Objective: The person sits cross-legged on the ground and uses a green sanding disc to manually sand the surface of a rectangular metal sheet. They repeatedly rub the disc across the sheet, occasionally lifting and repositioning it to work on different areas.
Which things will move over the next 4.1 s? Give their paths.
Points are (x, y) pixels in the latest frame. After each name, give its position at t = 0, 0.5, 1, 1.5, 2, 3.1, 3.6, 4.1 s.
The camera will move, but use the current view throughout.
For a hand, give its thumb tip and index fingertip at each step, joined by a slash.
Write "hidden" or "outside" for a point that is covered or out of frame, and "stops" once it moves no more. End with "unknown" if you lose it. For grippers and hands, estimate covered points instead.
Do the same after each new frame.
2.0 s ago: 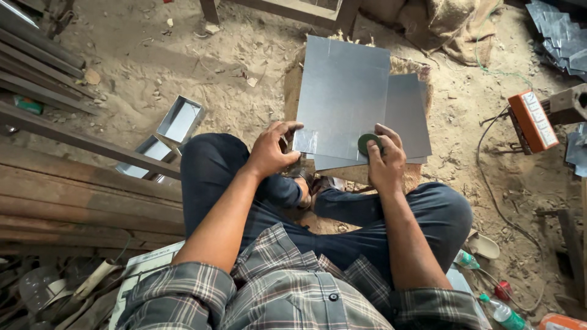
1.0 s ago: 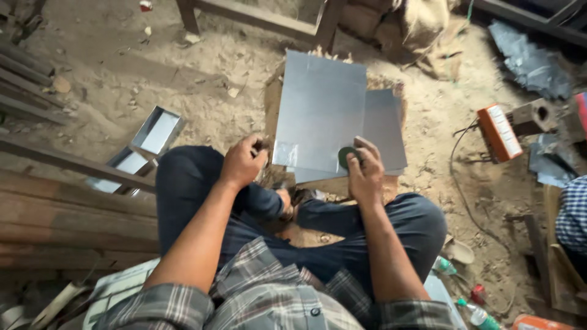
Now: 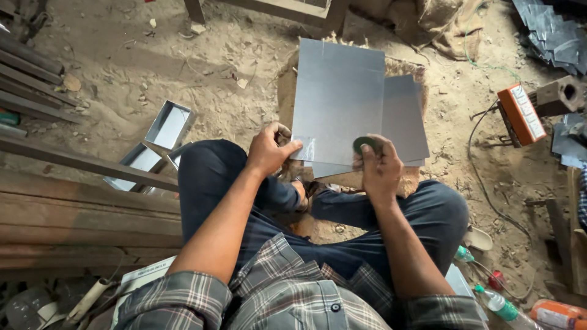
green sanding disc: (364, 146) (338, 117) (328, 119) (326, 120) (328, 121) (327, 122) (333, 121) (331, 149)
right hand: (368, 147)/(369, 141) (312, 162)/(347, 114) (311, 160)/(335, 113) (310, 160)/(332, 114) (309, 160)/(334, 115) (310, 159)/(334, 117) (316, 157)/(344, 116) (327, 149)/(338, 137)

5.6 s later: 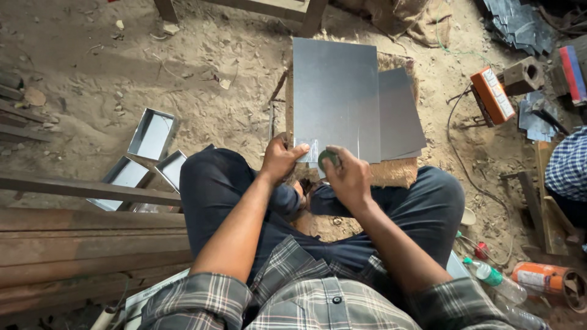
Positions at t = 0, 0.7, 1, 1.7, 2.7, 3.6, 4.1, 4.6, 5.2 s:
green sanding disc: (327, 159) (328, 141) (330, 147) (328, 153) (329, 159) (329, 160) (331, 164) (332, 163) (331, 144)
right hand: (325, 156)/(328, 146) (327, 139)/(333, 128) (325, 149)/(328, 142) (323, 149)/(328, 142) (324, 156)/(329, 150) (324, 157)/(328, 150) (324, 159)/(330, 153) (323, 158)/(329, 151) (323, 142)/(327, 136)

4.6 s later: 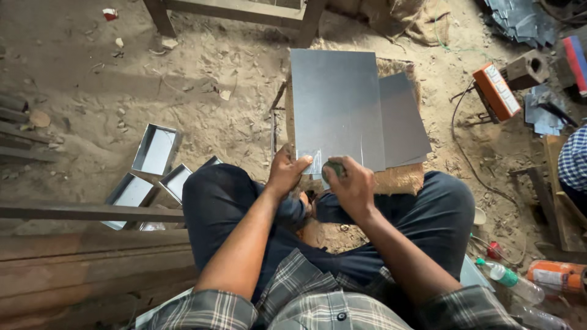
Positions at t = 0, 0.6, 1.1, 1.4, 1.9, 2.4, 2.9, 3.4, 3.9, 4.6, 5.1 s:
green sanding disc: (334, 171) (331, 151) (330, 146) (332, 175) (316, 139) (312, 141) (302, 144) (296, 149) (292, 148) (368, 158) hidden
left hand: (309, 158)/(308, 151) (308, 160)/(308, 151) (308, 162)/(308, 154) (307, 159)/(307, 152) (307, 160)/(299, 148) (307, 160)/(305, 148) (305, 162)/(302, 154) (304, 162)/(302, 153) (303, 160)/(303, 148) (316, 164)/(293, 157) (321, 165)/(291, 144)
right hand: (325, 166)/(330, 158) (324, 150)/(327, 143) (324, 147)/(327, 142) (326, 172)/(327, 165) (311, 145)/(312, 138) (306, 144)/(308, 140) (298, 148)/(299, 144) (295, 152)/(293, 150) (295, 152)/(295, 150) (364, 161)/(365, 156) (475, 257)/(481, 247)

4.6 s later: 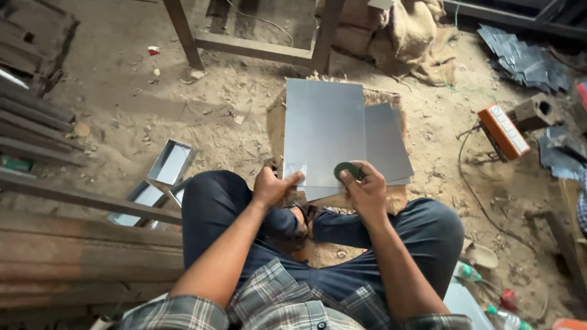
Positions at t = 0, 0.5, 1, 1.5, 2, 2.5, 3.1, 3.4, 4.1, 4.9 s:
green sanding disc: (347, 171) hidden hidden hidden (372, 172) (365, 168) (377, 171) (417, 186) hidden hidden
rectangular metal sheet with scored lines: (325, 133) (330, 134) (330, 134) (326, 132) (333, 140) (325, 137) (325, 147) (331, 155) (328, 165) (532, 303)
small square metal template: (294, 173) (300, 176) (300, 174) (288, 173) (263, 167) (277, 175) hidden hidden hidden (256, 171)
left hand: (302, 176)/(284, 169) (306, 176)/(280, 155) (312, 180)/(287, 157) (300, 176)/(281, 156) (269, 163)/(261, 158) (297, 172)/(275, 171) (294, 174)/(297, 173) (297, 175)/(306, 165) (291, 191)/(298, 185) (247, 155)/(253, 157)
right hand: (342, 174)/(344, 169) (418, 259)/(423, 249) (474, 272)/(485, 258) (466, 266)/(476, 249) (372, 173)/(372, 166) (366, 166)/(362, 164) (378, 168)/(373, 163) (414, 186)/(416, 177) (352, 198)/(340, 193) (533, 312)/(529, 312)

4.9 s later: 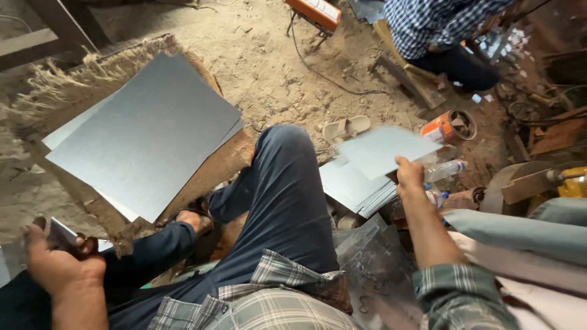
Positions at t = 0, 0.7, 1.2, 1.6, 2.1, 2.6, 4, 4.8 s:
green sanding disc: hidden hidden (351, 127) (219, 107) (229, 117) (217, 129) (210, 133) (212, 128)
rectangular metal sheet with scored lines: (388, 150) (358, 190) stops
small square metal template: (62, 234) (69, 230) (88, 224) (92, 225) (91, 223) (83, 225) (106, 215) (99, 216)
plain rectangular metal sheet: (145, 136) (145, 136) (145, 136) (123, 159) (121, 165) (113, 168) (106, 167) (104, 164)
left hand: (25, 231)/(44, 222) (39, 220)/(51, 217) (63, 215)/(63, 210) (69, 225)/(66, 208) (74, 221)/(71, 204) (76, 220)/(59, 208) (76, 218)/(56, 203) (107, 233)/(74, 210)
right hand: (396, 154)/(397, 154) (402, 187)/(399, 186) (356, 121)/(350, 122) (208, 123)/(223, 90) (214, 139)/(235, 103) (202, 161)/(221, 113) (204, 169)/(211, 117) (205, 164)/(214, 112)

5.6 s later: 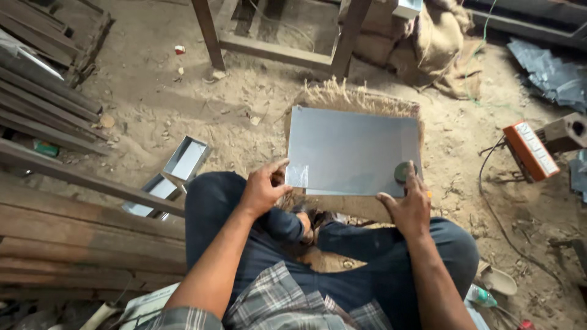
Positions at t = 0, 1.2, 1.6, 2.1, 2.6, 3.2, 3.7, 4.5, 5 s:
left hand: (290, 187)/(287, 160) (295, 184)/(292, 172) (292, 183)/(289, 181) (289, 183)/(285, 183) (291, 185)/(293, 157) (291, 187)/(295, 161) stops

